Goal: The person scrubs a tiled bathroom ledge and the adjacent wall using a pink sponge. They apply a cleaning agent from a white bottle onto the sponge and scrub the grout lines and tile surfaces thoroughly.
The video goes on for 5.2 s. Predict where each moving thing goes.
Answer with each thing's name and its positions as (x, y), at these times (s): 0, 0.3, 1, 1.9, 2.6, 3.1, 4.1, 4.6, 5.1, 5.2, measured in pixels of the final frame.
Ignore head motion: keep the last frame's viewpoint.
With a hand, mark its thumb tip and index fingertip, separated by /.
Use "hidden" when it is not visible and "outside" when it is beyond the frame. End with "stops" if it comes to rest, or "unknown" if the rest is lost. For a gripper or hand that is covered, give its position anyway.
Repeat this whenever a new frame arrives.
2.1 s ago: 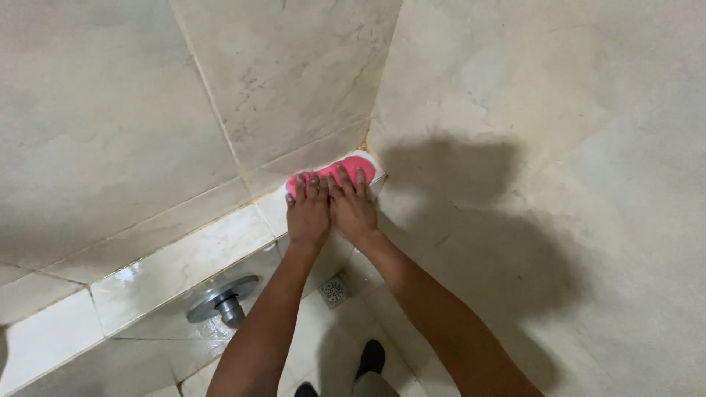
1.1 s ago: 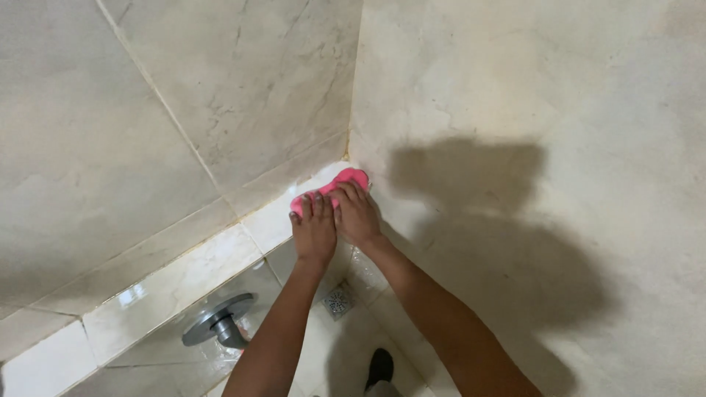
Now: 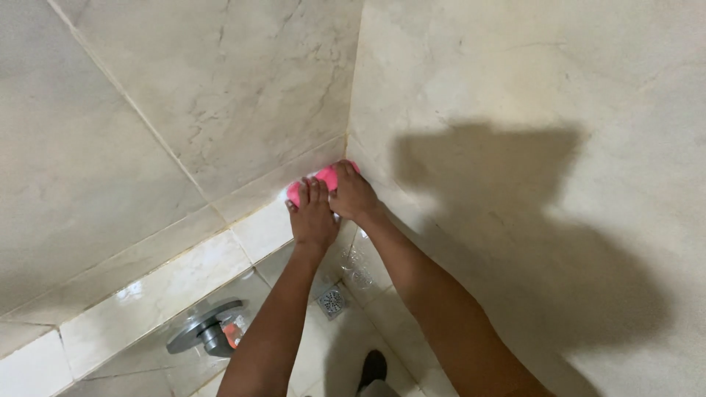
pink sponge: (323, 182) (324, 183) (325, 191) (329, 185) (320, 197) (325, 185) (305, 194) (244, 231) (210, 256) (210, 257)
left hand: (335, 213)/(318, 180) (331, 211)/(320, 184) (330, 215)/(317, 190) (336, 214)/(321, 184) (325, 221)/(311, 196) (336, 217)/(318, 184) (308, 228)/(294, 197) (246, 256)/(233, 232) (220, 281)/(203, 255) (217, 277)/(200, 253)
right hand: (332, 190)/(336, 165) (332, 197)/(336, 168) (332, 204)/(337, 176) (337, 196)/(339, 168) (325, 209)/(331, 182) (331, 196)/(336, 168) (307, 208)/(312, 178) (247, 246)/(247, 212) (211, 277)/(202, 249) (214, 277)/(205, 250)

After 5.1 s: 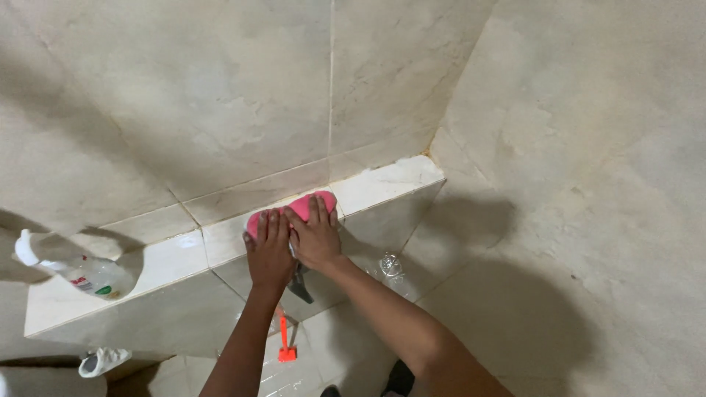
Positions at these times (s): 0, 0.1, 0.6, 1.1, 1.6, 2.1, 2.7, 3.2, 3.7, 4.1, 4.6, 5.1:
pink sponge: (291, 215) (292, 216) (301, 208) (353, 187) (384, 183) (378, 195) (327, 212) (300, 225) (295, 228) (294, 232) (295, 227) (266, 241)
left hand: (295, 239)/(285, 214) (293, 235)/(283, 212) (304, 226)/(294, 203) (354, 204)/(345, 183) (388, 206)/(378, 180) (374, 215)/(367, 193) (323, 237)/(316, 210) (296, 258)/(288, 230) (291, 245)/(288, 222) (288, 246)/(288, 230) (286, 243)/(285, 225) (247, 266)/(251, 238)
right hand: (290, 232)/(287, 208) (293, 233)/(289, 209) (306, 221)/(304, 198) (359, 194)/(357, 177) (391, 190)/(388, 173) (376, 213)/(376, 189) (323, 229)/(324, 205) (296, 249)/(296, 220) (298, 241)/(298, 222) (309, 233)/(294, 226) (301, 240)/(297, 223) (283, 258)/(269, 234)

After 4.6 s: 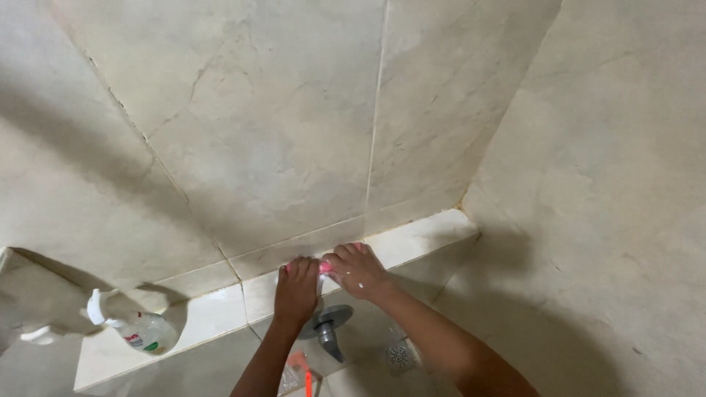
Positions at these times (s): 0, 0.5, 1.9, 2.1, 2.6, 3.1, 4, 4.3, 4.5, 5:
pink sponge: (324, 264) (296, 277) (282, 275) (283, 277) (279, 275) (309, 262) (373, 240) (417, 233) (421, 235) (385, 242)
left hand: (315, 279)/(315, 261) (277, 301)/(283, 274) (281, 307)/(273, 274) (277, 303)/(273, 271) (281, 306)/(271, 273) (312, 291)/(301, 260) (375, 270)/(367, 237) (417, 263)/(411, 229) (416, 261)/(413, 231) (374, 266)/(375, 239)
right hand: (330, 277)/(326, 260) (312, 295)/(299, 270) (281, 310)/(275, 271) (280, 311)/(279, 268) (283, 306)/(278, 268) (309, 294)/(309, 256) (375, 273)/(374, 234) (415, 262)/(418, 227) (416, 266)/(422, 229) (375, 275)/(382, 235)

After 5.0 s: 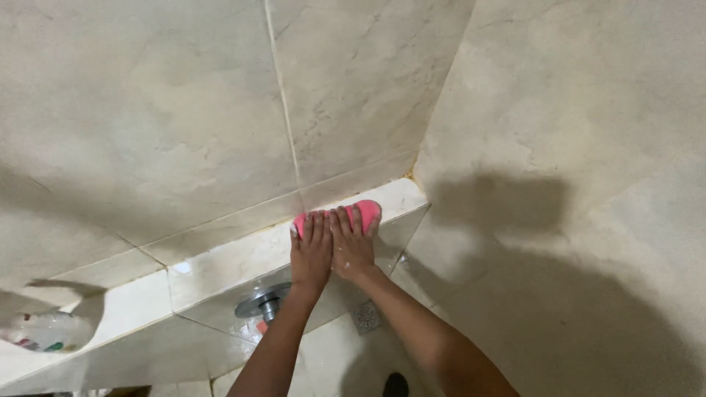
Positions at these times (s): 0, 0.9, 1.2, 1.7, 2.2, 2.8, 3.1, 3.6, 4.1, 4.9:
pink sponge: (338, 219) (218, 270) (216, 269) (218, 263) (207, 264) (171, 290) (172, 288) (239, 272) (253, 255) (306, 259)
left hand: (327, 245)/(326, 217) (203, 288)/(195, 266) (200, 281)/(201, 265) (209, 278)/(207, 259) (200, 278)/(194, 263) (184, 299)/(166, 277) (183, 304)/(170, 279) (240, 288)/(235, 258) (241, 264)/(233, 243) (236, 272)/(230, 254)
right hand: (328, 255)/(334, 212) (213, 283)/(221, 256) (214, 281)/(226, 257) (211, 267)/(225, 258) (214, 258)/(214, 244) (194, 297)/(171, 275) (200, 293)/(181, 277) (257, 287)/(250, 260) (256, 279)/(240, 251) (305, 272)/(301, 241)

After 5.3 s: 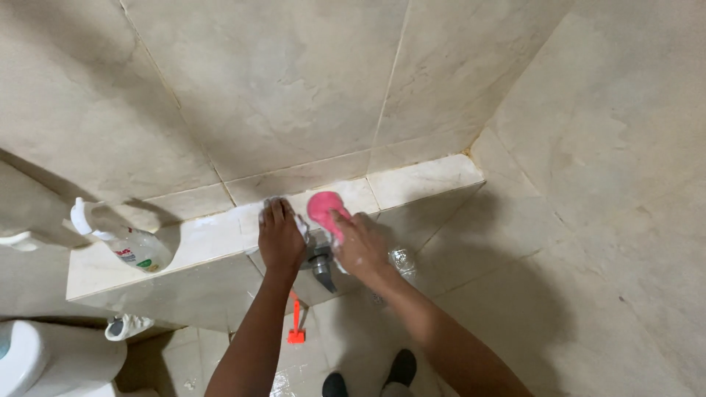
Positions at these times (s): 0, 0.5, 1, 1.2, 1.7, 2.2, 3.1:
pink sponge: (336, 225) (349, 220) (375, 211) (411, 193) (431, 189) (445, 187) (444, 192)
right hand: (335, 248)/(333, 212) (346, 234)/(351, 206) (371, 225)/(375, 196) (402, 198)/(411, 177) (424, 194)/(433, 174) (437, 191)/(445, 176) (437, 197)/(444, 183)

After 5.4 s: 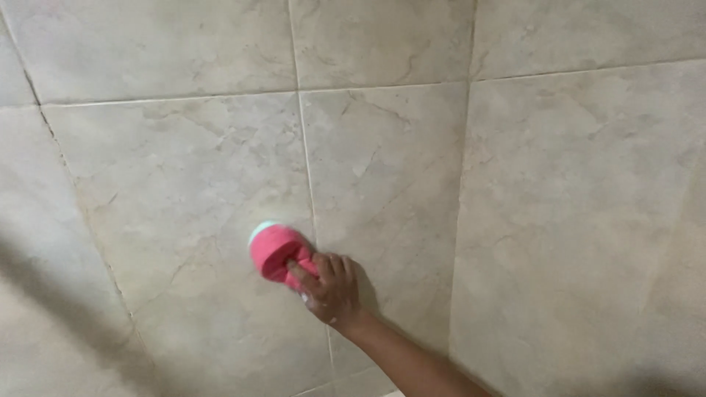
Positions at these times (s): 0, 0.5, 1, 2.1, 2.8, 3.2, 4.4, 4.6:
pink sponge: (296, 266) (394, 227) (281, 237) (333, 210) (236, 218) (305, 223) (281, 264) (285, 259)
right hand: (308, 278)/(305, 258) (399, 249)/(405, 232) (302, 251)/(291, 232) (354, 221)/(342, 199) (242, 227)/(223, 213) (322, 229)/(310, 214) (303, 267)/(278, 252) (308, 265)/(283, 250)

